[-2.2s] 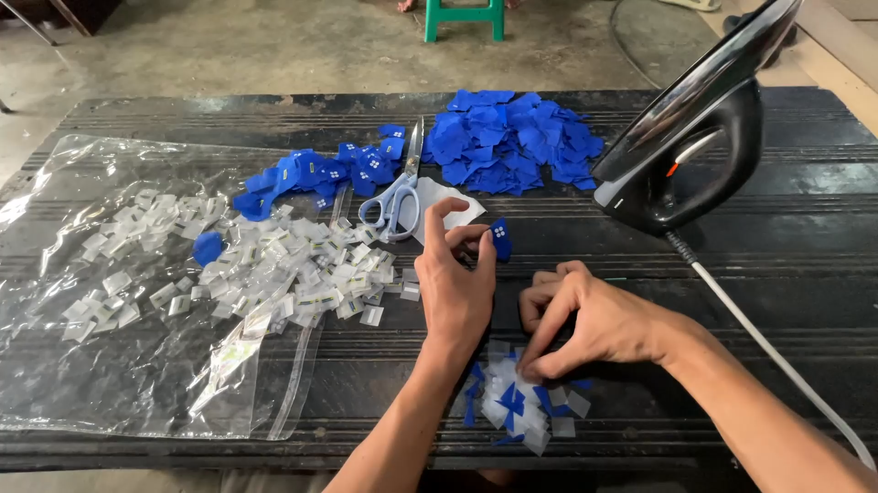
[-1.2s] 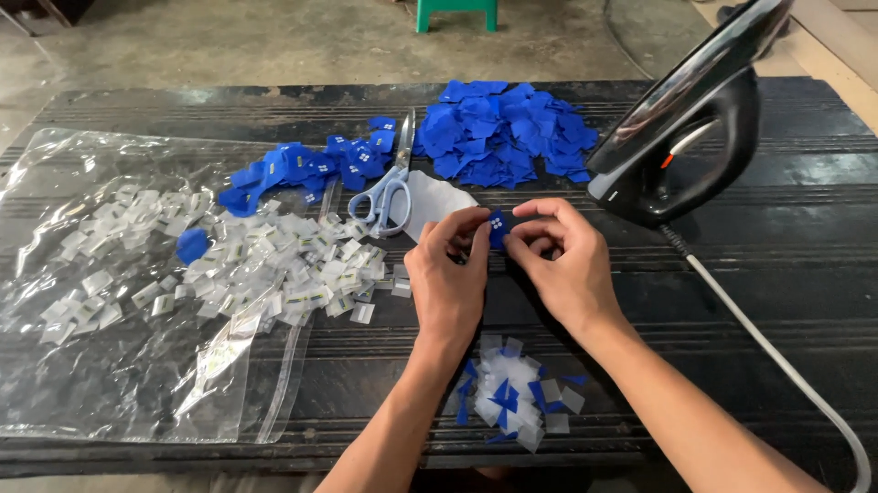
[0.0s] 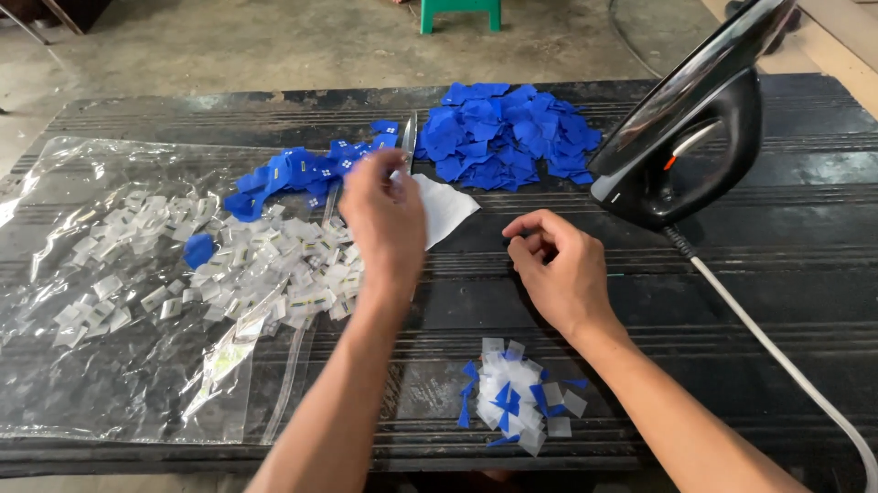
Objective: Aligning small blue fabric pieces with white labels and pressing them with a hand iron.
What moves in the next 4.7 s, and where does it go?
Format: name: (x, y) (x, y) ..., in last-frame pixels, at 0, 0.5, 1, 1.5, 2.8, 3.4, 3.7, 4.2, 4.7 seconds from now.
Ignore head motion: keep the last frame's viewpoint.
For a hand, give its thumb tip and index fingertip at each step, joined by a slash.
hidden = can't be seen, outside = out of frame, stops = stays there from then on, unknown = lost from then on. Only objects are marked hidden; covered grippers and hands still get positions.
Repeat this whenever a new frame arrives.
small blue fabric piece: hidden hidden hidden hidden (507, 184) (510, 193) (493, 219) (500, 222) (500, 223)
left hand: (401, 178)/(404, 156) (475, 236)/(483, 226) (481, 237)/(484, 230) (481, 237)/(485, 227) (479, 238)/(485, 226) (474, 218)/(477, 194) (474, 223)/(470, 194) (483, 226)/(480, 202) (486, 226)/(483, 206)
right hand: (519, 246)/(506, 239) (497, 210)/(494, 202) (485, 185)/(496, 184) (484, 183)/(496, 183) (503, 179)/(508, 187) (512, 193)/(506, 200) (510, 232)/(498, 238) (507, 233)/(506, 230) (514, 237)/(509, 226)

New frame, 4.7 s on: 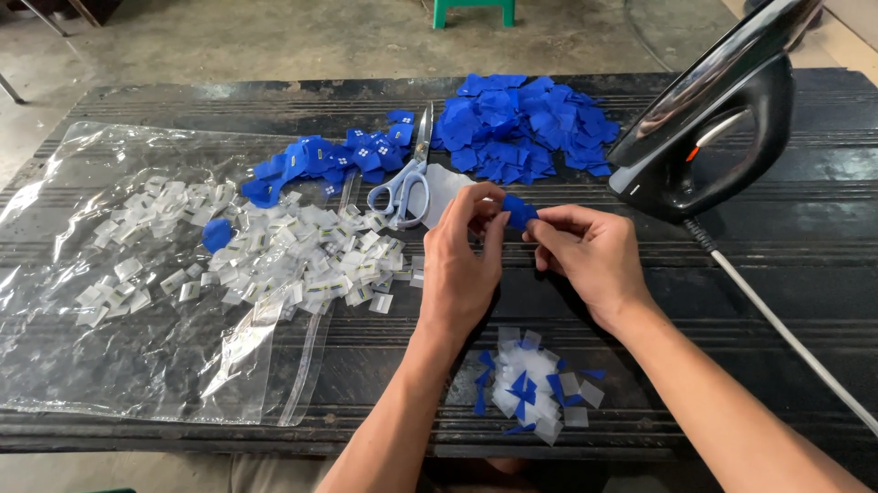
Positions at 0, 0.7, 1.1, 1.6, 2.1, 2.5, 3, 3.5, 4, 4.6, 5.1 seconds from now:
left hand: (505, 213)/(503, 192) (507, 214)/(505, 193) (492, 210)/(492, 195) (500, 215)/(504, 197) (511, 224)/(527, 202) (509, 244)/(525, 229) (511, 246)/(519, 239) (511, 246)/(516, 240) (505, 236)/(516, 225) (444, 238)/(461, 235) (328, 252)/(320, 247)
right hand: (532, 226)/(527, 215) (529, 214)/(527, 206) (534, 222)/(531, 210) (542, 369)/(539, 346) (525, 233)/(525, 205) (522, 225)/(539, 197) (528, 231)/(527, 212) (524, 234)/(527, 211) (534, 230)/(528, 214) (538, 230)/(532, 221) (537, 230)/(529, 222)

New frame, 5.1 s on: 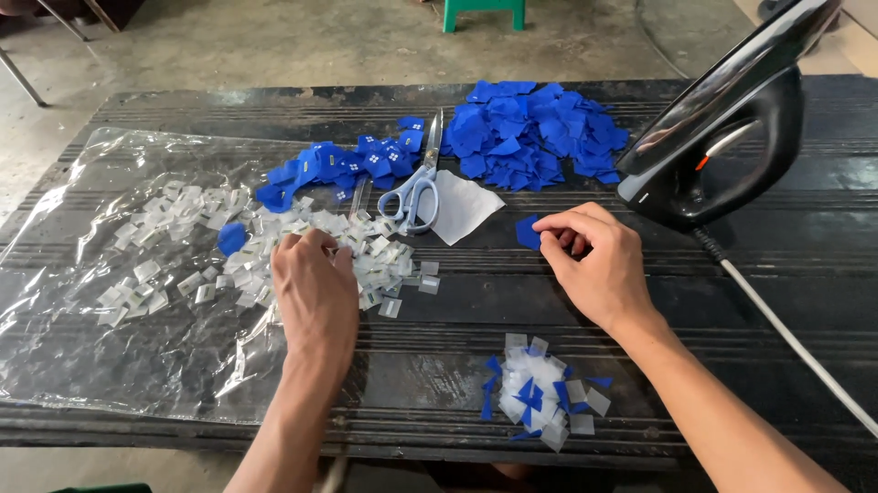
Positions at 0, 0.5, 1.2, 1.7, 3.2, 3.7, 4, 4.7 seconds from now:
small translucent white label: hidden hidden hidden hidden hidden (362, 225) (422, 218) hidden
left hand: (339, 256)/(331, 251) (338, 257)/(338, 257) (332, 261)/(326, 258) (335, 260)/(313, 248) (317, 258)/(317, 265) (353, 224)/(359, 222) (417, 215)/(423, 209) (406, 245)/(410, 232)

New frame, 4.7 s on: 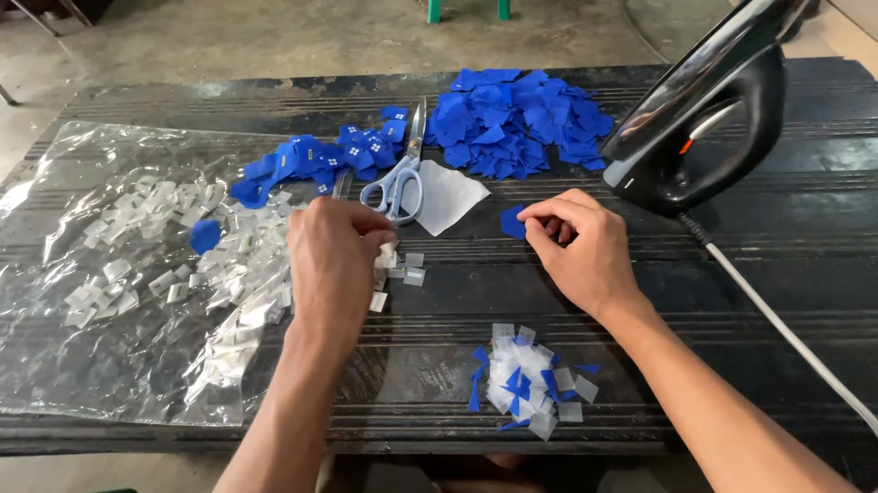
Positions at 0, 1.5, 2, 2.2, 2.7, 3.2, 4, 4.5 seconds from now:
left hand: (389, 236)/(393, 223) (517, 230)/(519, 187) (521, 227)/(527, 216) (516, 221)/(527, 217) (512, 222)/(522, 213) (511, 223)/(504, 227) stops
right hand: (531, 222)/(523, 217) (525, 223)/(524, 206) (524, 221)/(522, 204) (528, 216)/(521, 199) (521, 222)/(519, 199) (529, 211)/(524, 184) (521, 220)/(520, 196) (522, 217)/(520, 197)

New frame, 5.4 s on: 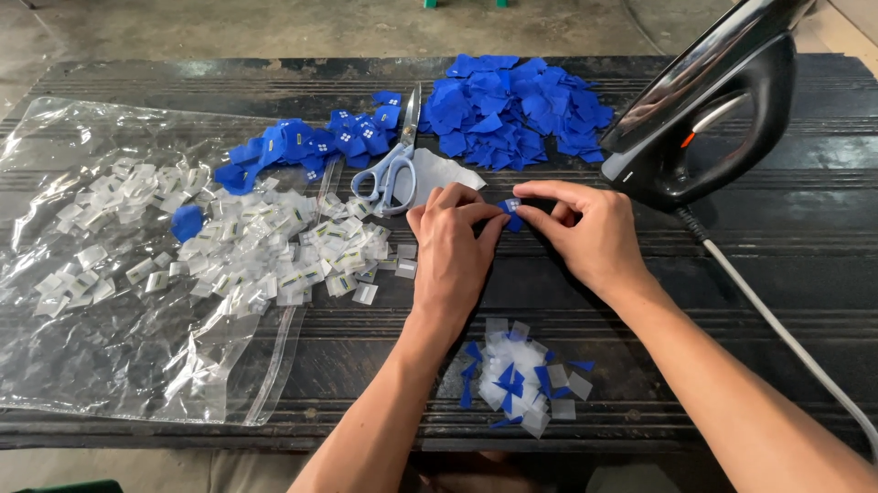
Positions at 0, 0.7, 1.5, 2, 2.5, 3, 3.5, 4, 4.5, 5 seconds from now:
white pressing cloth: (442, 175) (442, 175) (442, 175) (442, 175) (442, 175) (442, 175) (444, 176) (479, 165) (517, 192) (518, 203)
left hand: (507, 218)/(502, 216) (510, 221)/(513, 216) (512, 222)/(516, 216) (511, 222)/(516, 213) (510, 218)/(510, 214) (512, 217)/(510, 217) (474, 201)/(469, 215) (492, 197)/(496, 178) (532, 221)/(524, 243) (522, 236)/(493, 199)
right hand: (519, 209)/(516, 190) (519, 210)/(516, 187) (517, 211)/(516, 181) (518, 208)/(515, 183) (516, 209)/(516, 182) (539, 191)/(527, 179) (544, 190)/(530, 180) (566, 170)/(532, 155) (535, 186)/(528, 187) (532, 216)/(526, 202)

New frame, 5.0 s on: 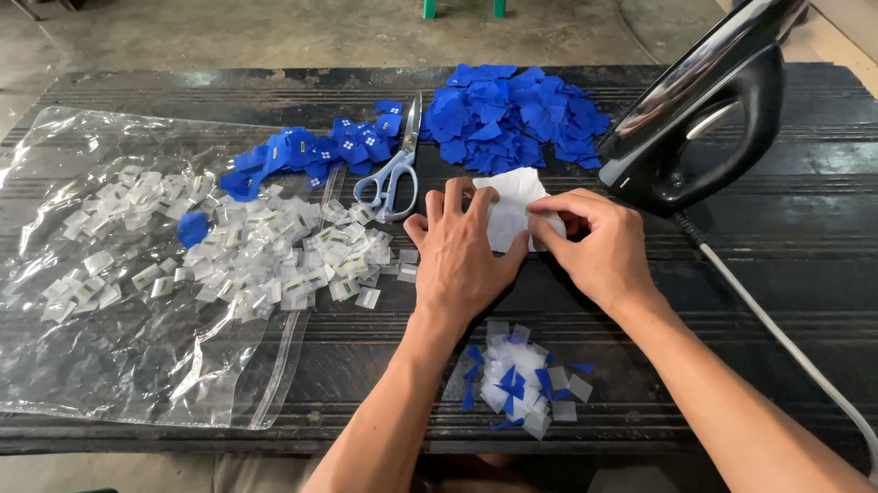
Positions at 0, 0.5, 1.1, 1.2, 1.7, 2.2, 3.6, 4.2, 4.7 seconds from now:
black hand iron: (702, 112) (702, 112) (702, 112) (702, 112) (702, 112) (669, 121) (640, 202) stops
left hand: (521, 240)/(493, 204) (509, 229)/(488, 204) (503, 233)/(488, 206) (504, 233)/(489, 206) (504, 229)/(491, 205) (505, 229)/(490, 204) (511, 234)/(489, 201) stops
right hand: (532, 221)/(526, 208) (528, 220)/(532, 207) (542, 206)/(547, 201) (570, 200)/(569, 199) (712, 135)/(752, 159) (702, 40)/(716, 83) (582, 164)/(645, 172) (582, 162)/(639, 171) (585, 166)/(646, 176)

